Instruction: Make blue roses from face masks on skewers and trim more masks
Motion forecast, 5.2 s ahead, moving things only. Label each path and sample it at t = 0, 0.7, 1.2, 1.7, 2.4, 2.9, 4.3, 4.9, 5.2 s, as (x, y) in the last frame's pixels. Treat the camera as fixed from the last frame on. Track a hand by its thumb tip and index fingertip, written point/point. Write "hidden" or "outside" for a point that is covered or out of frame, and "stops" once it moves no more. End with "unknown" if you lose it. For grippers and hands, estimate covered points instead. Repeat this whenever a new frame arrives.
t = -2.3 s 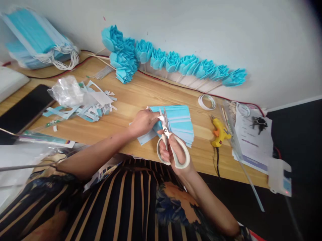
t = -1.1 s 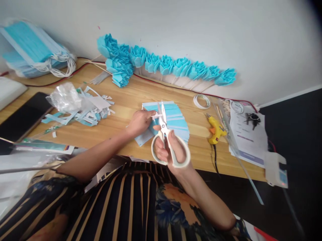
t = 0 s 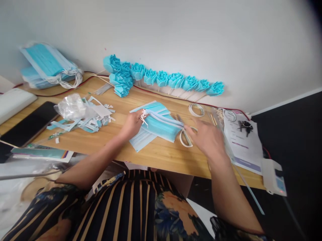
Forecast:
small stack of blue face masks: (161, 123) (155, 103) (154, 117) (164, 110) (164, 110) (164, 110) (160, 113) stops
bunch of white ear loops: (144, 116) (109, 95) (127, 114) (143, 106) (153, 111) (142, 132) hidden (139, 124) (137, 124)
left hand: (147, 115)/(143, 120) (116, 84)/(126, 87) (136, 109)/(139, 112) (135, 106)/(131, 92) (146, 117)/(155, 125) (151, 120)/(155, 123) unknown
right hand: (182, 128)/(184, 119) (163, 105)/(156, 102) (153, 126)/(148, 115) (148, 108)/(147, 114) (150, 111)/(148, 118) (154, 127)/(150, 121) (149, 127)/(143, 117) (139, 128)/(140, 125) (140, 125)/(141, 126)

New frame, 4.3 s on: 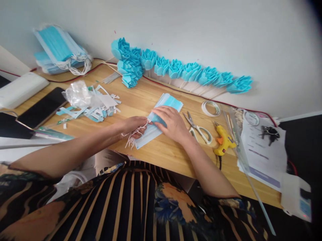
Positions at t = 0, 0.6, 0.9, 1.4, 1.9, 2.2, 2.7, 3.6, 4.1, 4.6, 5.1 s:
white-handled scissors: (197, 129) (197, 129) (197, 129) (197, 129) (197, 129) (197, 129) (197, 129) (173, 117) (160, 111) (162, 111) (170, 130)
small stack of blue face masks: (168, 108) (167, 109) (169, 111) (169, 112) (174, 112) (176, 112) (174, 115) (168, 118) (168, 113) (167, 113) (166, 112)
bunch of white ear loops: hidden (145, 118) (142, 118) (136, 122) (122, 119) (118, 119) hidden hidden (120, 120) (121, 125) (121, 131)
right hand: (154, 122)/(149, 111) (144, 122)/(146, 119) (145, 119)/(147, 120) (144, 120)/(146, 123) (146, 117)/(144, 119) (146, 117)/(146, 120) (153, 110)/(152, 113) unknown

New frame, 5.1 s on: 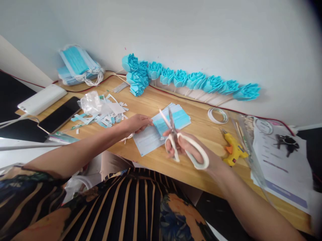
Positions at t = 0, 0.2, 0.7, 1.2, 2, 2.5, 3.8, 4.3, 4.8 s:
white-handled scissors: (176, 137) (174, 148) (174, 146) (178, 144) (200, 147) (202, 153) (211, 158) (204, 159) (200, 155)
small stack of blue face masks: (172, 120) (173, 121) (175, 121) (178, 119) (169, 117) (175, 121) (186, 127) (189, 130) (177, 118)
bunch of white ear loops: (128, 137) (130, 138) (131, 140) (137, 140) (176, 122) (180, 124) (188, 124) (191, 129) (180, 124)
left hand: (154, 121)/(152, 126) (158, 120)/(156, 125) (164, 124)/(152, 127) (172, 127)/(164, 130) (184, 124)/(179, 107) (194, 130)/(180, 134) (199, 128)/(178, 136) (200, 134)/(184, 142) (189, 132)/(174, 135)
right hand: (177, 135)/(164, 135) (173, 146)/(163, 151) (171, 143)/(162, 146) (176, 146)/(164, 144) (205, 153)/(175, 146) (208, 162)/(176, 147) (220, 161)/(182, 150) (219, 167)/(179, 152) (209, 156)/(179, 152)

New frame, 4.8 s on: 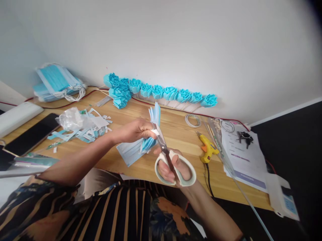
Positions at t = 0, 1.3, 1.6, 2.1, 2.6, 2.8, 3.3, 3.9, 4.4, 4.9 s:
white-handled scissors: (168, 155) (164, 160) (167, 156) (165, 160) (168, 164) (166, 165) (168, 168) (161, 169) (200, 185) (163, 158)
small stack of blue face masks: (152, 127) (151, 146) (154, 143) (151, 145) (154, 129) (154, 134) (153, 143) (146, 150) (139, 108) (143, 133)
bunch of white ear loops: (155, 132) (155, 138) (157, 134) (157, 136) (156, 139) (158, 139) (156, 143) (152, 146) (131, 112) (142, 126)
left hand: (160, 137)/(153, 141) (159, 143)/(151, 151) (162, 141)/(153, 152) (160, 142)/(152, 148) (161, 145)/(155, 148) (159, 148)/(154, 151) (160, 151)/(153, 156) (154, 150)/(147, 158) (142, 120)/(137, 125) (146, 130)/(142, 135)
right hand: (177, 155)/(157, 156) (180, 161)/(153, 162) (183, 156)/(156, 159) (185, 162)/(154, 161) (182, 163)/(157, 166) (181, 170)/(152, 166) (186, 167)/(154, 169) (181, 174)/(146, 166) (198, 178)/(166, 167) (175, 165)/(149, 157)

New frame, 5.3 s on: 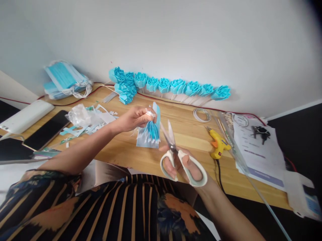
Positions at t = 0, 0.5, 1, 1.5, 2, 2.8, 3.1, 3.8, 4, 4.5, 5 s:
white-handled scissors: (175, 152) (184, 136) (195, 132) (173, 133) (161, 130) (155, 157) (154, 153) (161, 145) (167, 144) (172, 138) (171, 139)
small stack of blue face masks: (153, 125) (173, 114) (171, 114) (166, 133) (162, 130) (156, 130) (157, 131) (159, 124) (162, 124) (170, 122) (166, 118)
bunch of white ear loops: (150, 114) (156, 114) (160, 104) (140, 151) (120, 153) (120, 155) (120, 156) (129, 146) (135, 143) (153, 128) (156, 128)
left hand: (158, 117)/(152, 124) (163, 115)/(161, 123) (170, 104)/(168, 113) (159, 136)/(157, 140) (144, 146)/(136, 149) (144, 147)/(134, 150) (143, 151)/(138, 148) (150, 136)/(150, 120) (154, 135)/(157, 116) (164, 131)/(155, 137) (161, 129)/(158, 135)
right hand: (186, 154)/(161, 149) (189, 124)/(166, 125) (194, 124)/(188, 120) (165, 134)/(166, 128) (158, 131)/(162, 126) (153, 157)/(149, 166) (153, 155)/(150, 164) (163, 152)/(150, 151) (168, 149)/(154, 149) (170, 136)/(154, 139) (169, 142)/(158, 142)

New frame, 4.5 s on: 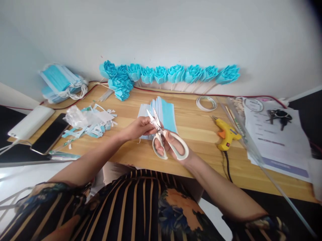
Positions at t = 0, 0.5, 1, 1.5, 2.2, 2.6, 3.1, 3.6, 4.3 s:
white-handled scissors: (163, 134) (163, 136) (163, 120) (177, 135) (185, 139) stops
small stack of blue face masks: (165, 115) (162, 112) (158, 108) (157, 112) (157, 106) (171, 101) (172, 117) stops
bunch of white ear loops: (149, 123) (154, 123) (152, 119) (146, 118) (138, 126) (127, 119) (120, 120) (132, 111) (143, 111)
left hand: (160, 126)/(153, 132) (160, 124)/(157, 130) (157, 120)/(156, 125) (155, 115)/(154, 119) (148, 112)/(151, 109) (124, 100)/(129, 96) (122, 107)/(124, 97) (133, 100)/(132, 88) (123, 109)/(127, 109)
right hand: (166, 131)/(151, 135) (166, 137)/(157, 138) (171, 127)/(158, 126) (178, 137)/(171, 124) (160, 117)/(156, 105) (184, 112)/(179, 105) (144, 135)/(140, 126) (128, 122)/(131, 101) (143, 109)/(146, 118)

